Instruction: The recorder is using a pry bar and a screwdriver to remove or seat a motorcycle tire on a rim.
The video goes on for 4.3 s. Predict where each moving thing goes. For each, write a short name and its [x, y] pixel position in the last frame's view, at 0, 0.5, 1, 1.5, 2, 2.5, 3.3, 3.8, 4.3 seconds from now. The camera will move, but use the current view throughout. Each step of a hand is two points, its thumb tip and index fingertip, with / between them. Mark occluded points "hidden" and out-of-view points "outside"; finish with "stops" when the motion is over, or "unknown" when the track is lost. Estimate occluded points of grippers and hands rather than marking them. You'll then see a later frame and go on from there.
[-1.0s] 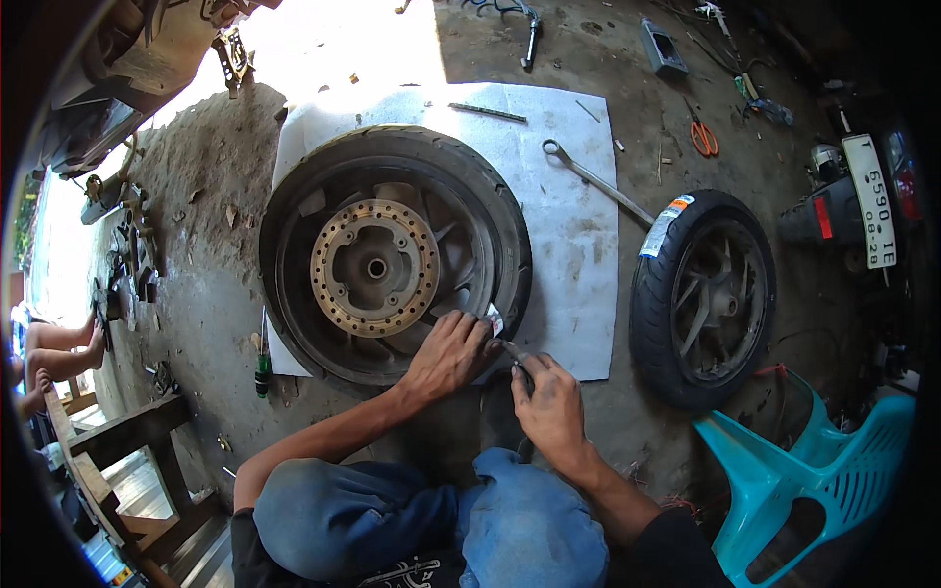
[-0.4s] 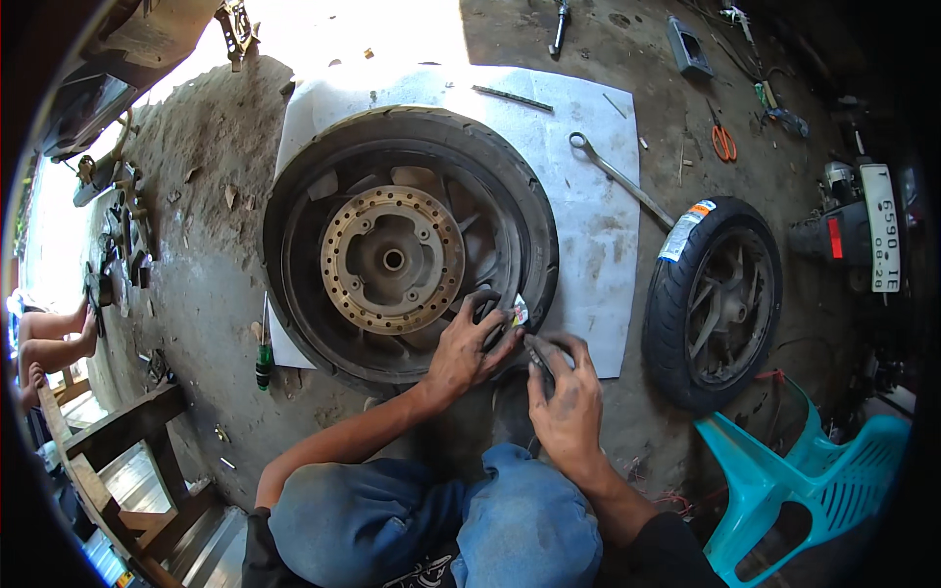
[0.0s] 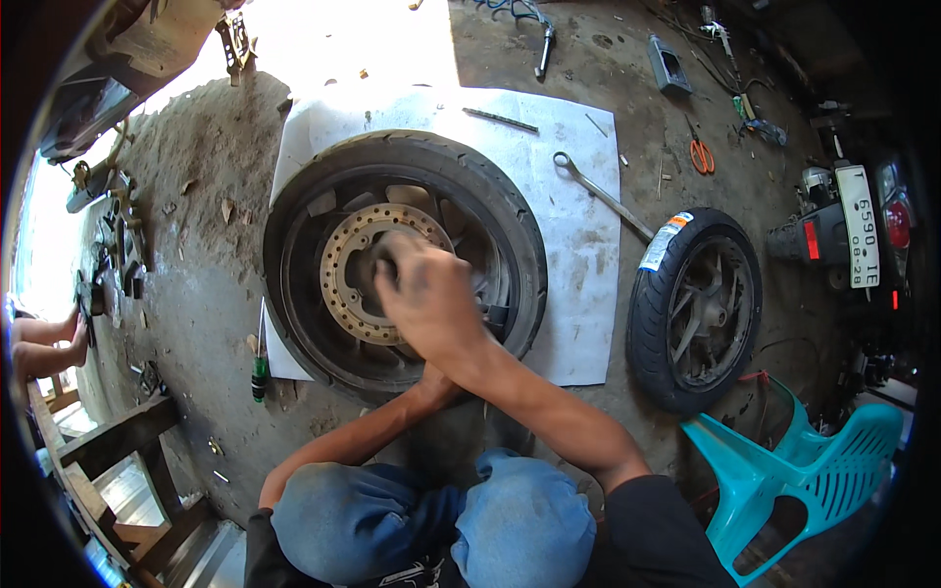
motorcycle wheel with brake disc and worn tire: [394, 269] [394, 269] [397, 271] [394, 271] [394, 266] [387, 245] [396, 262] stops
metal tire pry bar: [385, 260] [416, 325] [553, 305] [546, 300] [549, 279] [539, 209] [569, 394] [529, 385] [526, 392]
small plastic rim protector with colorful label: hidden hidden hidden [475, 312] [387, 291] [363, 236] [440, 303] [492, 347] [496, 343]
left hand: [483, 340]/[480, 313] [481, 334]/[479, 314] [504, 296]/[493, 296] [470, 336]/[462, 333] [361, 295]/[358, 292] [333, 235]/[343, 236] [505, 359]/[494, 343] [495, 367]/[482, 342] [508, 362]/[484, 332]
right hand: [384, 269]/[392, 257] [417, 333]/[419, 317] [513, 309]/[561, 291] [508, 305]/[553, 283] [511, 286]/[554, 261] [506, 221]/[536, 191] [603, 405]/[580, 402] [548, 414]/[540, 393] [527, 400]/[528, 383]

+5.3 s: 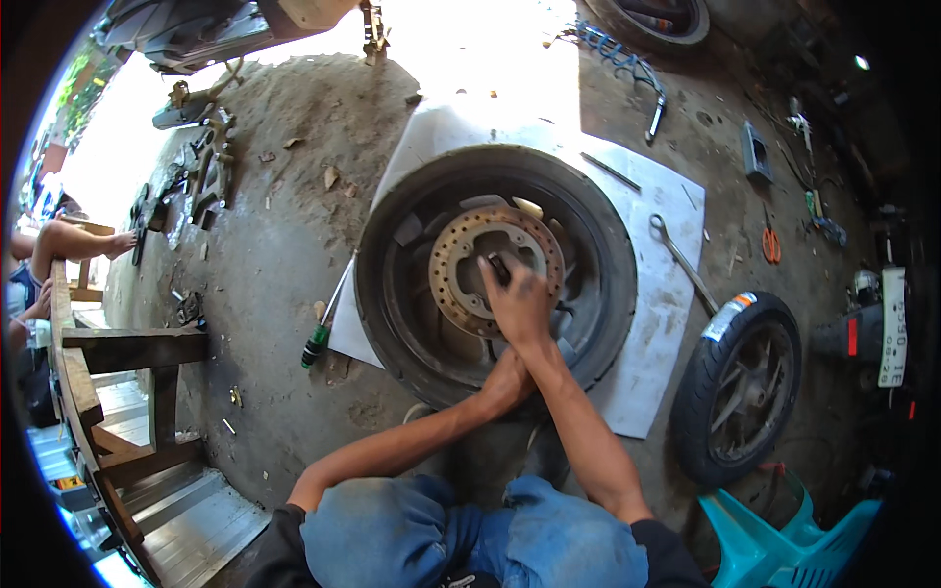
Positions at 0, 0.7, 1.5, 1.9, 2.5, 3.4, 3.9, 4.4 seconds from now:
metal tire pry bar: [500, 272] [634, 355] [610, 369] [613, 365] [636, 234] [590, 447] [582, 455] [572, 445]
small plastic rim protector with colorful label: hidden hidden [526, 357] [477, 246] [490, 279] [550, 406] [541, 408] [538, 409]
left hand: [542, 360]/[548, 343] [575, 353]/[563, 343] [517, 358]/[505, 369] [464, 242]/[456, 242] [467, 281]/[473, 289] [527, 431]/[542, 405] [525, 435]/[531, 408] [529, 431]/[528, 390]
right hand: [488, 258]/[497, 256] [620, 352]/[623, 355] [589, 356]/[617, 359] [580, 360]/[608, 339] [617, 245]/[638, 234] [603, 458]/[588, 449] [599, 466]/[582, 466] [584, 452]/[568, 457]

